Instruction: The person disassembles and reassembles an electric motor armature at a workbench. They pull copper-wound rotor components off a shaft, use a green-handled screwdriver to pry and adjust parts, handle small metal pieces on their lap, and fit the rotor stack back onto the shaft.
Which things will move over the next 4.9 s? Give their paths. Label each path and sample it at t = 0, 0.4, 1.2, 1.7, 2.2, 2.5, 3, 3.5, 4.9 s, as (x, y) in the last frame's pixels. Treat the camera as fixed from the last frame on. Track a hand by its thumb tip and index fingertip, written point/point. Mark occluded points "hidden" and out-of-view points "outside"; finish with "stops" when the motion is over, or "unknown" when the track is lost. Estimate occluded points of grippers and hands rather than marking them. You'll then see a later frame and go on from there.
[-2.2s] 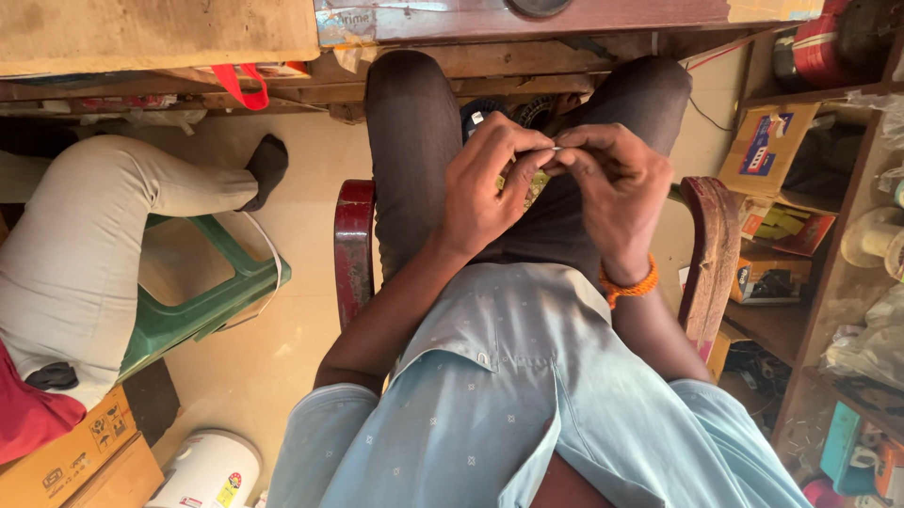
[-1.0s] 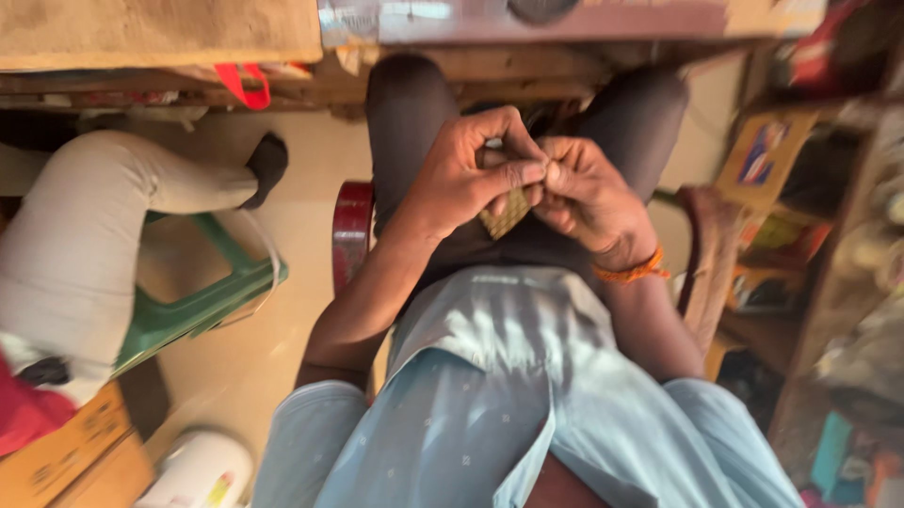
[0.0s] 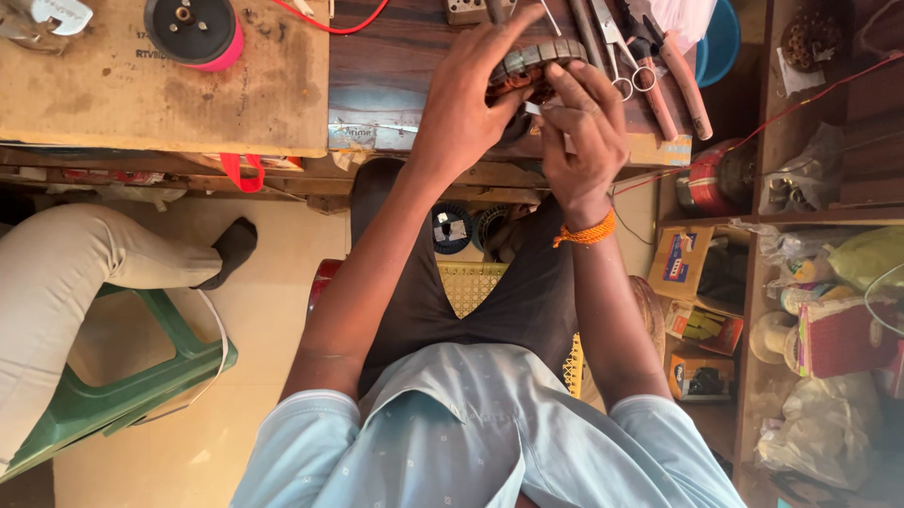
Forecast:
copper-wound motor armature with shaft: (537, 68) (539, 75) (542, 62) (541, 72) (558, 70) (561, 65) (583, 64) (609, 61) (599, 56)
small white insulation piece: (533, 109) (536, 111) (550, 72) (546, 78) (547, 78) (545, 75) hidden hidden hidden
left hand: (522, 89)/(536, 16) (532, 97)/(538, 48) (536, 78)/(535, 42) (544, 99)/(548, 47) (548, 87)/(552, 43) (541, 93)/(554, 36) (543, 106)/(542, 76) (555, 95)/(561, 78) (564, 91)/(563, 77)
right hand: (542, 107)/(551, 114) (553, 104)/(557, 109) (571, 71)/(567, 71) (565, 83)/(568, 84) (581, 86)/(567, 83) (576, 76)/(554, 76) (596, 77)/(574, 71) (620, 82)/(613, 78) (610, 84)/(608, 62)

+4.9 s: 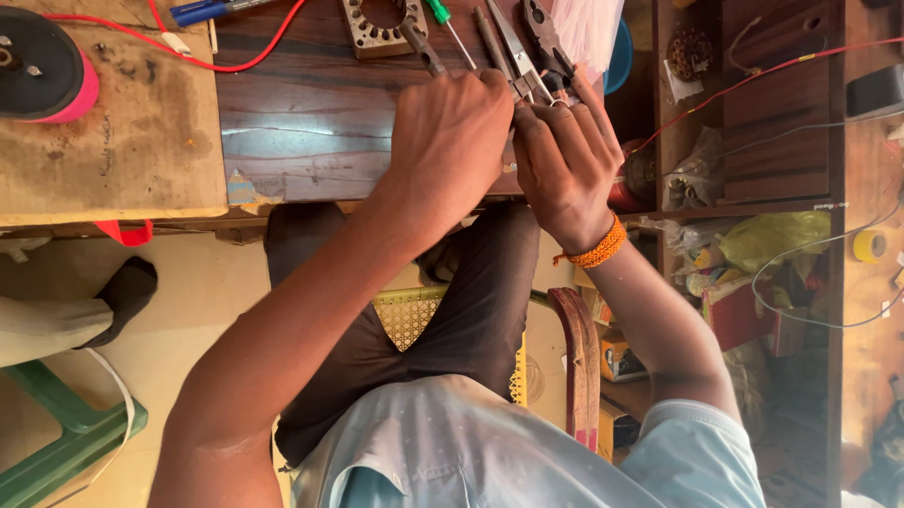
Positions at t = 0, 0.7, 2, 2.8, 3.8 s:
copper-wound motor armature with shaft: (511, 93) (471, 79) (445, 153) (449, 174) (462, 185)
left hand: (481, 128)/(478, 115) (453, 116)/(441, 97) (456, 175)/(432, 132) (458, 185)/(432, 152) (456, 222)/(454, 184)
right hand: (525, 124)/(521, 106) (498, 111)/(481, 93) (460, 177)/(469, 124) (460, 177)/(475, 141) (499, 199)/(494, 188)

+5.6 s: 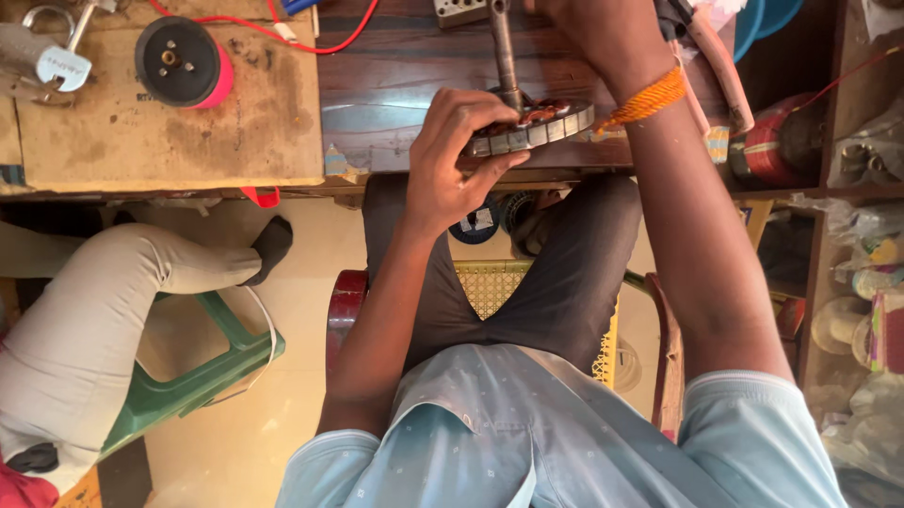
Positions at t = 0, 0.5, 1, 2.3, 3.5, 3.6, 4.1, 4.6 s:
copper-wound motor armature with shaft: (528, 130) (547, 148) (553, 135) (532, 86) (552, 112) (558, 112) stops
green-handled screwdriver: hidden hidden hidden (586, 146) (786, 186) (753, 192) (683, 153) (668, 128)
left hand: (525, 155)/(508, 115) (537, 198)/(552, 135) (548, 193)/(540, 107) (541, 118)/(523, 71) (564, 147)/(551, 109) (570, 153)/(559, 109) (578, 161)/(562, 101) (578, 158)/(560, 95)

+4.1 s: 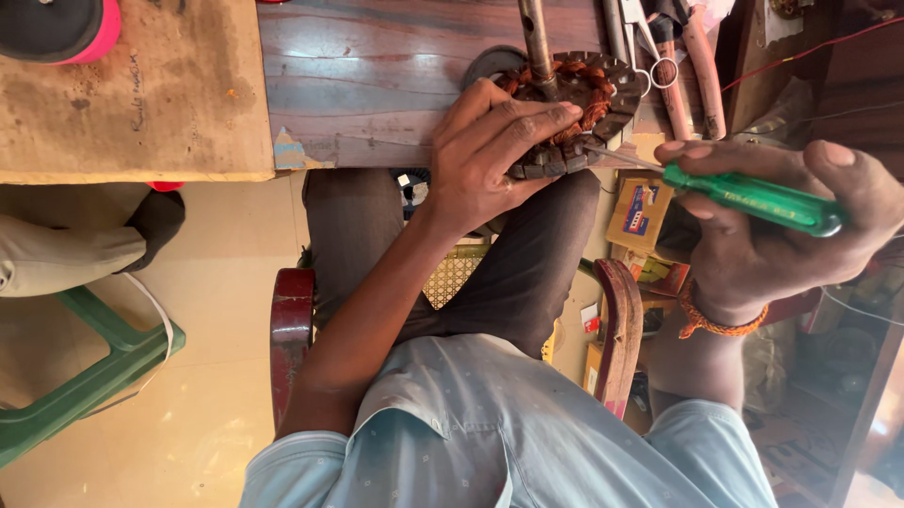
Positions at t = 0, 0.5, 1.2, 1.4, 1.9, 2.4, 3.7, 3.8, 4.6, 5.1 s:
green-handled screwdriver: (709, 185) (697, 156) (666, 177) (655, 188) (724, 160) (662, 167) (679, 174) (682, 163) (690, 143) (690, 158)
right hand: (698, 183)/(823, 150) (690, 147)/(773, 137) (659, 171)/(723, 172) (648, 168)/(713, 163) (713, 152)/(797, 145) (637, 150)/(706, 148) (660, 162)/(735, 159) (661, 157)/(738, 159) (675, 135)/(730, 135) (681, 152)/(742, 147)

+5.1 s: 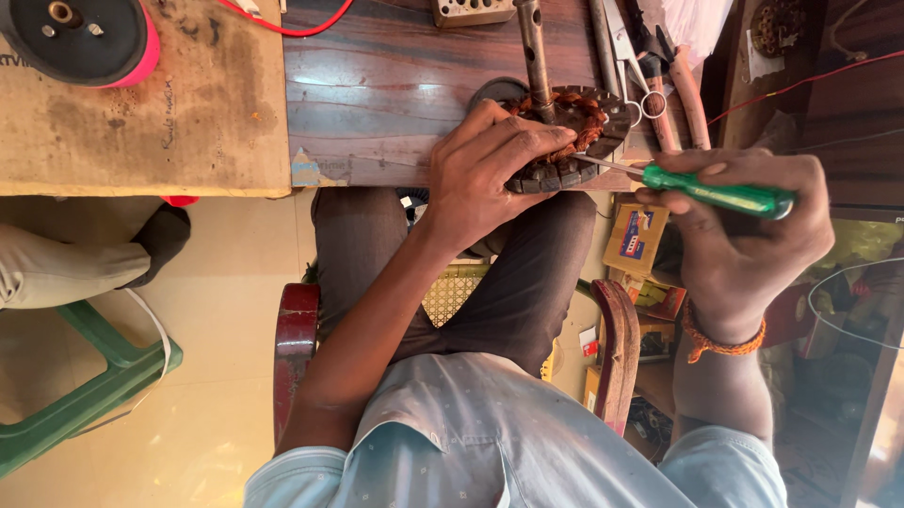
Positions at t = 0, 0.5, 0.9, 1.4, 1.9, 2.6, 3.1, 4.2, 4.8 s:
copper-wound motor armature with shaft: (557, 137) (556, 137) (560, 136) (551, 103) (529, 80) (400, 47) (523, 63) (518, 87) (521, 82)
green-handled screwdriver: (678, 183) (678, 148) (676, 158) (844, 76) (827, 100) (652, 159) (774, 150) (638, 79) (642, 65)
left hand: (570, 179)/(569, 132) (568, 179)/(567, 130) (566, 179)/(569, 127) (564, 131)/(550, 73) (534, 108)/(535, 56) (395, 58)/(378, 22) (516, 84)/(502, 36) (528, 106)/(520, 55) (534, 103)/(524, 53)
right hand: (669, 178)/(724, 174) (687, 154)/(729, 127) (663, 148)/(708, 137) (861, 97)/(836, 74) (803, 102)/(872, 70) (719, 181)/(701, 152) (806, 174)/(791, 134) (610, 79)/(662, 49) (609, 64)/(662, 36)

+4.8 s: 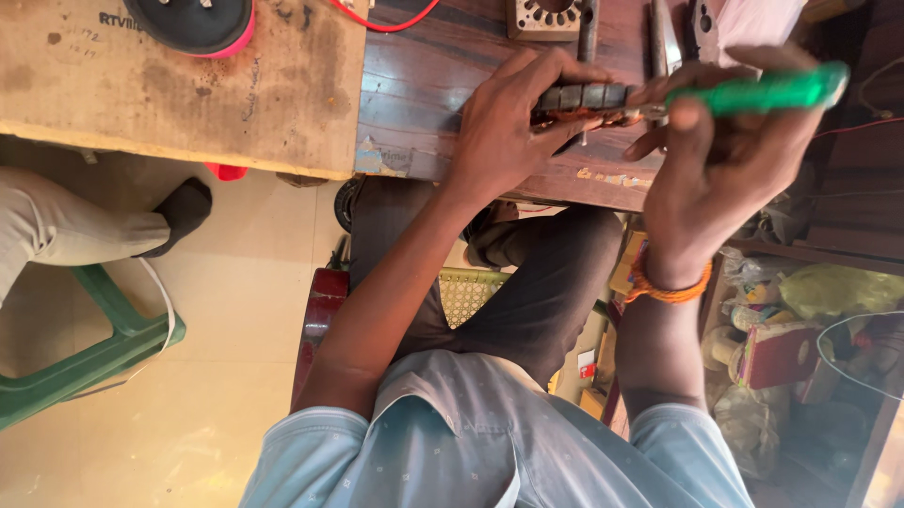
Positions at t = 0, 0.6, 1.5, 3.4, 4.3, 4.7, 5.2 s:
copper-wound motor armature with shaft: (583, 103) (586, 106) (594, 100) (536, 53) (558, 72) stops
green-handled screwdriver: (706, 100) (703, 124) (772, 99) (613, 86) stops
left hand: (591, 124)/(592, 77) (598, 126)/(593, 81) (586, 115)/(584, 76) (449, 33)/outside (392, 205)/(380, 184) (416, 207)/(411, 192) (587, 336)/(608, 323)
right hand: (683, 95)/(735, 76) (687, 117)/(742, 87) (765, 102)/(791, 70) (804, 231)/(801, 225) unknown

